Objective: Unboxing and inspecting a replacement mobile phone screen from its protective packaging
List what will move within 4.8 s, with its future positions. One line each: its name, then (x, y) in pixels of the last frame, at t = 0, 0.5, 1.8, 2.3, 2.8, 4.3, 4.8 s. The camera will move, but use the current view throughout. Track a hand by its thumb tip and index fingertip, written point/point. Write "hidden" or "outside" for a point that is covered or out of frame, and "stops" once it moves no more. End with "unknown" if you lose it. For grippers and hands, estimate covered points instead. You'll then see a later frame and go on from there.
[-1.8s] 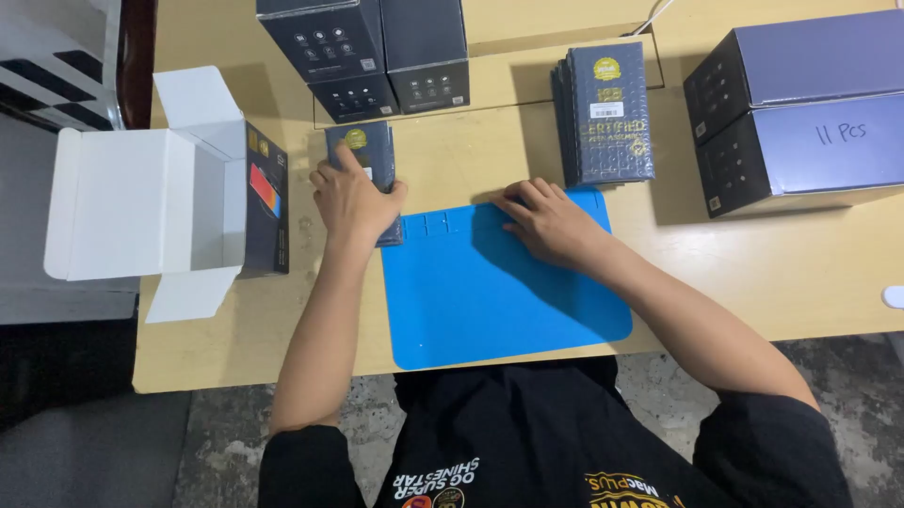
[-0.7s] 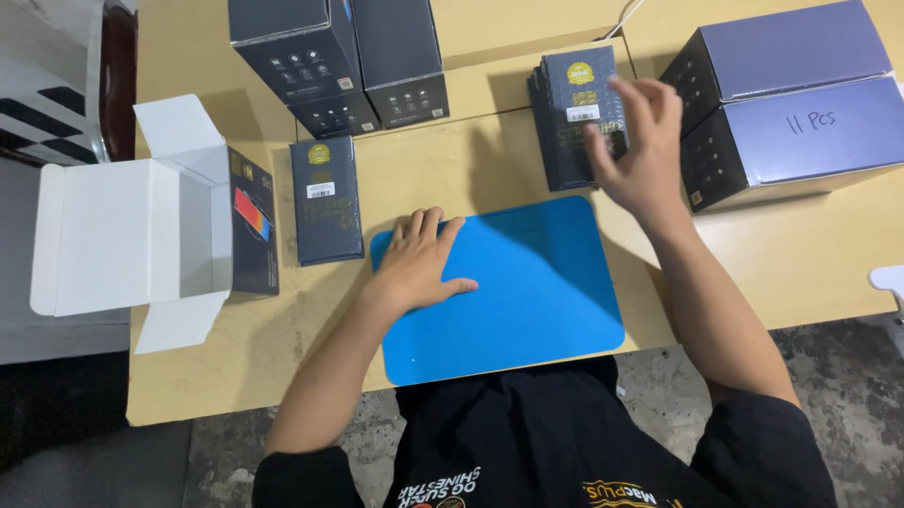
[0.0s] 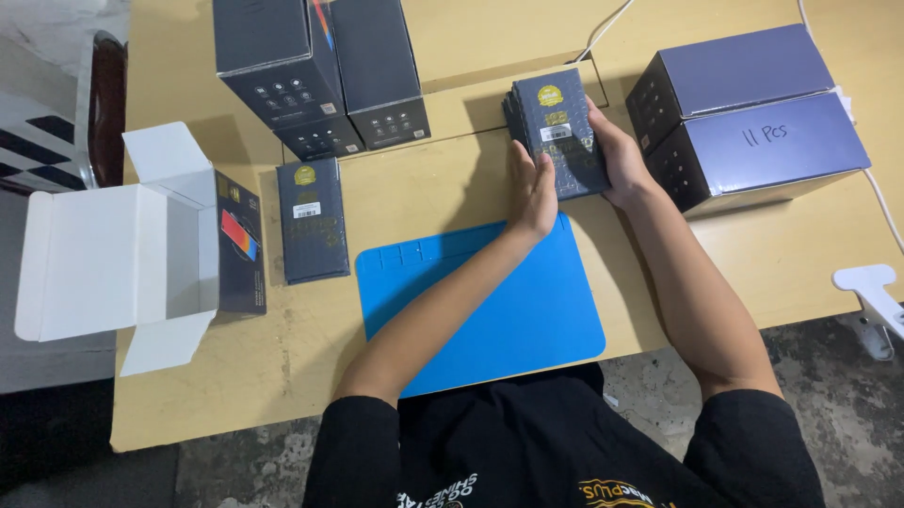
dark bubble pouch with gold print and grey flap: (561, 134) (555, 137) (583, 121) (448, 265) (446, 267) (451, 262) (444, 254)
left hand: (542, 153)/(515, 143) (532, 162)/(514, 146) (483, 268)/(468, 198) (497, 300)/(410, 195) (486, 303)/(395, 199) (481, 278)/(484, 224) (477, 268)/(477, 217)
right hand: (589, 108)/(562, 93) (569, 124)/(576, 92) (581, 139)/(617, 92) (481, 277)/(462, 274) (475, 311)/(455, 269) (505, 217)/(500, 223) (514, 201)/(509, 205)

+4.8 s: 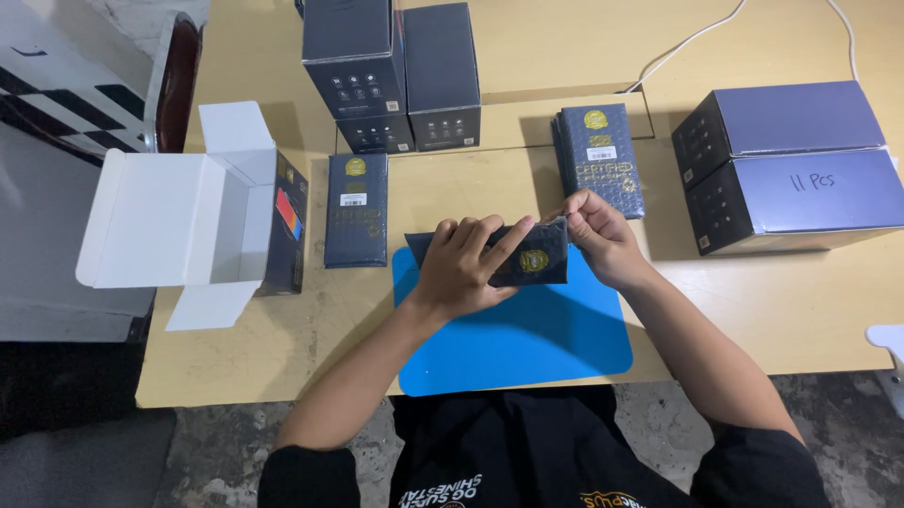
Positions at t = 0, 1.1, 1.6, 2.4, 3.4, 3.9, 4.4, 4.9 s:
dark bubble pouch with gold print and grey flap: (490, 255) (482, 246) (485, 242) (480, 231) (475, 239) (475, 231) (478, 233) (481, 252)
left hand: (520, 273)/(532, 223) (520, 271)/(508, 205) (523, 267)/(509, 206) (506, 253)/(485, 188) (503, 248)/(504, 213) (494, 236)/(504, 206) (494, 237)/(505, 205) (522, 262)/(525, 226)
right hand: (565, 213)/(560, 217) (547, 239)/(522, 244) (549, 237)/(557, 230) (545, 239)/(543, 227) (543, 245)/(530, 238) (541, 260)/(534, 208) (545, 240)/(550, 189) (545, 264)/(538, 254)

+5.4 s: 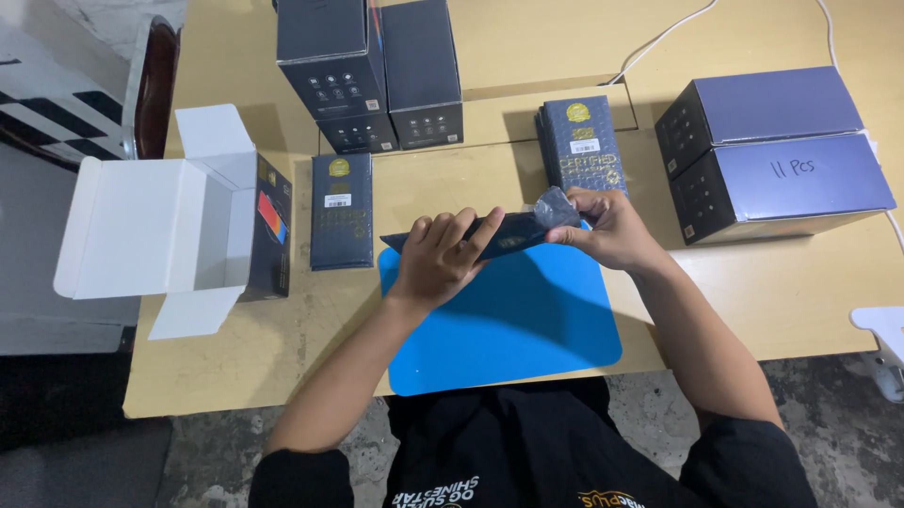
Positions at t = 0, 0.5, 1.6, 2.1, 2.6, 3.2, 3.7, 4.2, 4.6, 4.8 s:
dark bubble pouch with gold print and grey flap: (473, 236) (469, 227) (478, 242) (480, 244) (465, 224) (449, 208) (442, 202) (446, 222) (443, 226) (454, 230)
left hand: (502, 246)/(502, 213) (489, 237)/(491, 201) (489, 247)/(512, 225) (472, 244)/(490, 239) (493, 244)/(513, 226) (500, 235)/(505, 228) (486, 229)/(496, 220) (473, 225)/(491, 212) (485, 239)/(500, 216) (504, 240)/(515, 223)
right hand: (539, 241)/(551, 234) (527, 233)/(536, 183) (540, 237)/(549, 237) (544, 233)/(544, 238) (523, 271)/(534, 251) (507, 261)/(518, 256) (520, 270)/(528, 270) (527, 264)/(532, 233) (544, 248)/(515, 198) (507, 268)/(507, 233)

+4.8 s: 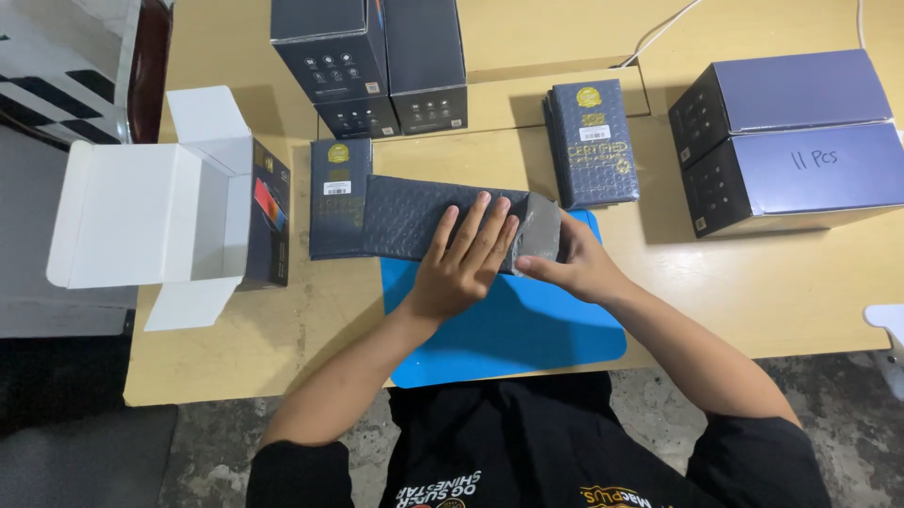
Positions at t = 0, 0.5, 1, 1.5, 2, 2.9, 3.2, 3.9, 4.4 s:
dark bubble pouch with gold print and grey flap: (455, 224) (456, 238) (437, 241) (457, 245) (430, 221) (439, 232) (439, 231) (439, 231) (450, 240)
strip of clear sealing tape: hidden hidden hidden hidden (567, 201) (554, 205) (583, 176) (584, 222) hidden
left hand: (507, 235)/(519, 218) (457, 259)/(505, 188) (467, 238)/(476, 183) (484, 244)/(491, 191) (459, 224)/(444, 165) (475, 236)/(462, 176) (472, 240)/(462, 176) (479, 241)/(463, 175) (501, 265)/(475, 186)
right hand: (509, 264)/(511, 227) (514, 257)/(502, 237) (524, 230)/(523, 222) (609, 194)/(597, 225) (572, 218)/(580, 152) (574, 198)/(571, 191) (575, 202)/(573, 201) (589, 200)/(583, 201) (578, 202)/(561, 173)

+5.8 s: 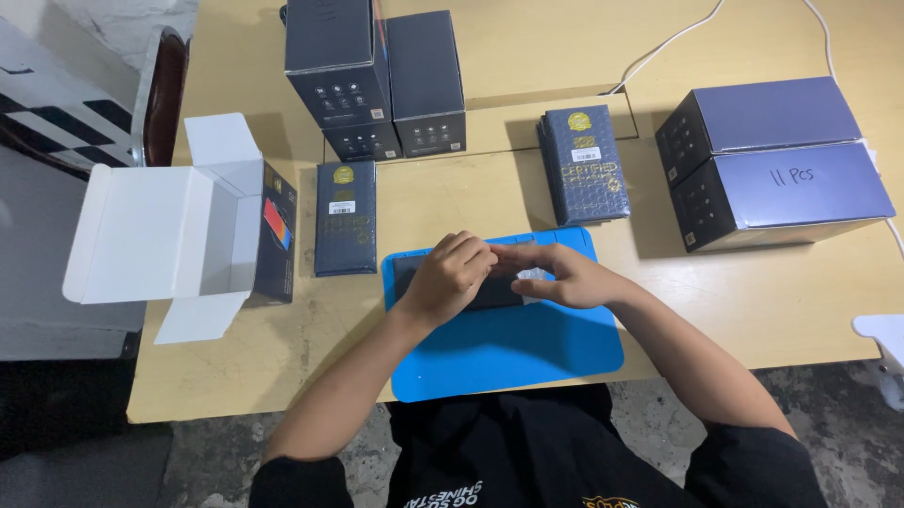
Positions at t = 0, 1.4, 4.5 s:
strip of clear sealing tape: (528, 274) (508, 268) hidden
left hand: (492, 256)/(489, 265) (514, 276)/(514, 260) (593, 399)/(606, 380)
right hand: (517, 288)/(482, 252) (515, 281)/(515, 255) unknown

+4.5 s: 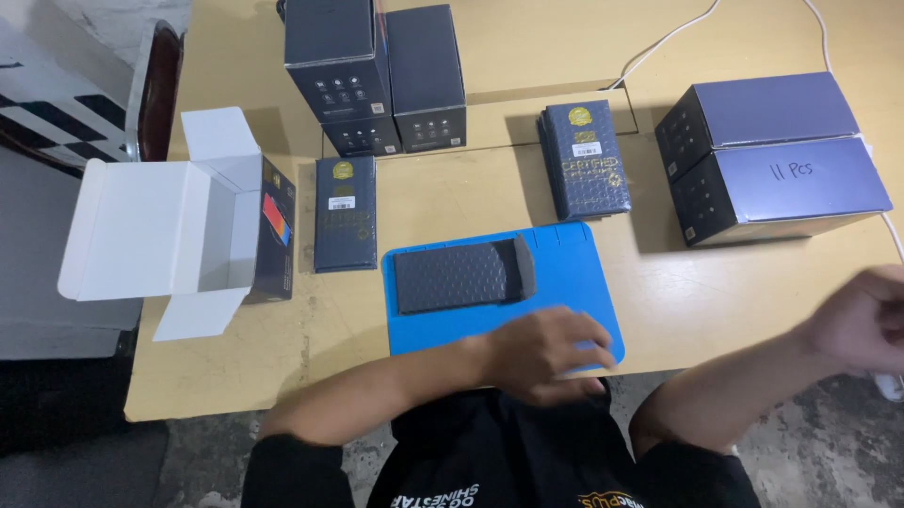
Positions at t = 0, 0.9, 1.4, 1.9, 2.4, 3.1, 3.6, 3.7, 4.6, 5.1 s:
dark bubble pouch with gold print and grey flap: (462, 274) (462, 274) (462, 274) (460, 267) (460, 263) (458, 250) (461, 247) (455, 245) (468, 260) (468, 260)
black replacement phone screen: hidden hidden hidden hidden hidden hidden (525, 227) (526, 219) (550, 188) (492, 196)
left hand: (598, 385)/(609, 367) (761, 461)/(736, 396) (534, 257)/(527, 204) (510, 307)/(505, 225) (508, 291)/(496, 231) (503, 258)/(508, 217) (515, 260)/(517, 214) (514, 258)/(505, 204) (500, 243)/(508, 206) (451, 208)/(455, 191)

